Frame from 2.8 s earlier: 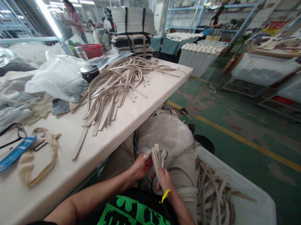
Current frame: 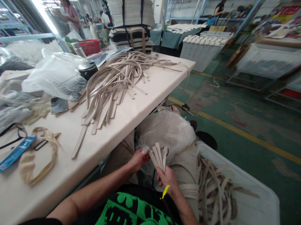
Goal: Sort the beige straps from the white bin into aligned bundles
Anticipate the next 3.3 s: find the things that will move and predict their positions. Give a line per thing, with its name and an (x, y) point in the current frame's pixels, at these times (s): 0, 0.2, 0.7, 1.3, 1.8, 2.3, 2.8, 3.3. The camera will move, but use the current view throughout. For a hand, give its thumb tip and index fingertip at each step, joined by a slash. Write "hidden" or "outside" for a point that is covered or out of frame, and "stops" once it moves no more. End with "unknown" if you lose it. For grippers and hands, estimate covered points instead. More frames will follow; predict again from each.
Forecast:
bundle of beige straps: (159, 159) (160, 159) (158, 158) (170, 157) (164, 151) (163, 151) (170, 152) (166, 153)
single beige strap: hidden hidden hidden (156, 161) (149, 154) (154, 159) (158, 161) (156, 160)
clear plastic sleeve: (145, 148) (145, 148) (145, 150) (144, 149) (139, 143) (146, 149) (144, 148) (143, 149)
left hand: (150, 148)/(150, 152) (150, 150)/(150, 153) (152, 153)/(150, 156) (154, 156)/(153, 158) (155, 156)/(155, 160) (156, 156)/(156, 160) (153, 153)/(153, 156) (153, 154)/(152, 156)
right hand: (157, 166)/(158, 171) (157, 166)/(157, 170) (154, 164)/(155, 169) (163, 167)/(165, 171) (160, 162)/(161, 160) (161, 161)/(160, 158) (164, 161)/(163, 158) (161, 160)/(160, 158)

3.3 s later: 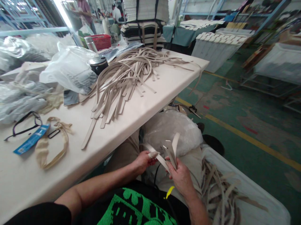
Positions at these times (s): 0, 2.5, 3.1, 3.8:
bundle of beige straps: (173, 154) (197, 166) (185, 152) (191, 152)
single beige strap: (161, 160) (159, 185) (168, 164) (176, 161)
left hand: (159, 153)/(157, 155) (162, 148)/(161, 139) unknown
right hand: (167, 161)/(166, 159) (184, 169)/(183, 172) (174, 153)/(172, 157) (183, 163)/(181, 169)

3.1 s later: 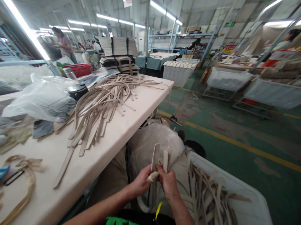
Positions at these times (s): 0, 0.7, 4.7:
bundle of beige straps: (166, 161) (169, 160) (178, 175)
single beige strap: (153, 178) (159, 173) hidden
right hand: (157, 164)/(157, 169) (163, 172)/(164, 179) (174, 180)/(175, 182)

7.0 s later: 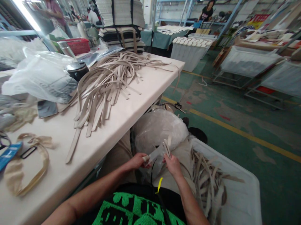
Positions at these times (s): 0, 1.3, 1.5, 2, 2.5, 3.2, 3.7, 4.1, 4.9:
bundle of beige straps: (167, 149) (168, 146) (171, 154) (170, 164) (166, 159) (167, 153) (161, 150) (159, 148) (161, 147)
single beige strap: hidden hidden hidden hidden (154, 168) (155, 162) (154, 159) (146, 152) (148, 150)
clear plastic sleeve: (156, 154) (152, 138) (149, 116) (147, 152) (145, 151) (145, 150) (146, 150) (138, 143) (138, 137)
left hand: (151, 157)/(149, 163) (154, 137)/(153, 141) (145, 99)/(146, 105) (149, 150)/(148, 154) (146, 148)/(145, 153) (149, 150)/(147, 153) (151, 153)/(150, 155) (151, 155)/(150, 156) (152, 153)/(153, 155)
right hand: (165, 153)/(164, 160) (166, 150)/(163, 147) (173, 151)/(166, 148) (168, 165)/(163, 171) (158, 168)/(160, 172) (158, 164)/(160, 166) (157, 156)/(157, 160) (157, 158)/(157, 164) (157, 158)/(157, 166)

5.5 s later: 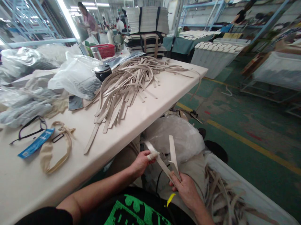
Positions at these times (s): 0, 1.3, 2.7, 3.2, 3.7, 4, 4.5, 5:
bundle of beige straps: (174, 159) (176, 161) (254, 198) (188, 159) (184, 158) (195, 157) (231, 177) outside
single beige strap: (163, 165) (165, 168) (181, 187) (169, 178) (170, 162) (175, 164) (191, 175) (244, 214)
clear plastic sleeve: (150, 147) (156, 154) hidden hidden hidden hidden hidden hidden
left hand: (160, 156)/(160, 158) (162, 159)/(162, 162) (147, 143)/(148, 140) (168, 167)/(169, 151) (174, 157)/(170, 161) (175, 170)/(173, 173) (178, 182)/(174, 181) (163, 175)/(165, 167)
right hand: (169, 171)/(169, 181) (170, 168)/(167, 175) (233, 206)/(225, 209) (176, 159)/(176, 160) (174, 158)/(173, 161) (179, 161)/(179, 164) (208, 172)/(205, 180) outside

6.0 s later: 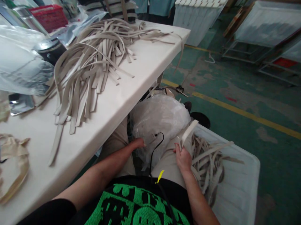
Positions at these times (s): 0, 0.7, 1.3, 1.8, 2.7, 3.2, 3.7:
bundle of beige straps: (185, 136) (189, 138) (156, 145) (177, 132) (172, 138) (162, 148) (157, 149)
clear plastic sleeve: hidden (152, 140) (149, 159) (156, 150) (152, 141) (145, 143) (146, 143)
left hand: (147, 147)/(144, 147) (151, 145)/(151, 150) (153, 165)/(151, 170) (152, 161)/(154, 164) (149, 156)/(150, 157) (150, 144)/(147, 145) (151, 143)/(151, 145)
right hand: (176, 144)/(174, 150) (179, 143)/(175, 149) (149, 148)/(147, 153) (167, 134)/(164, 136) (168, 143)/(165, 140) (164, 159)/(160, 164) (156, 155)/(154, 161)

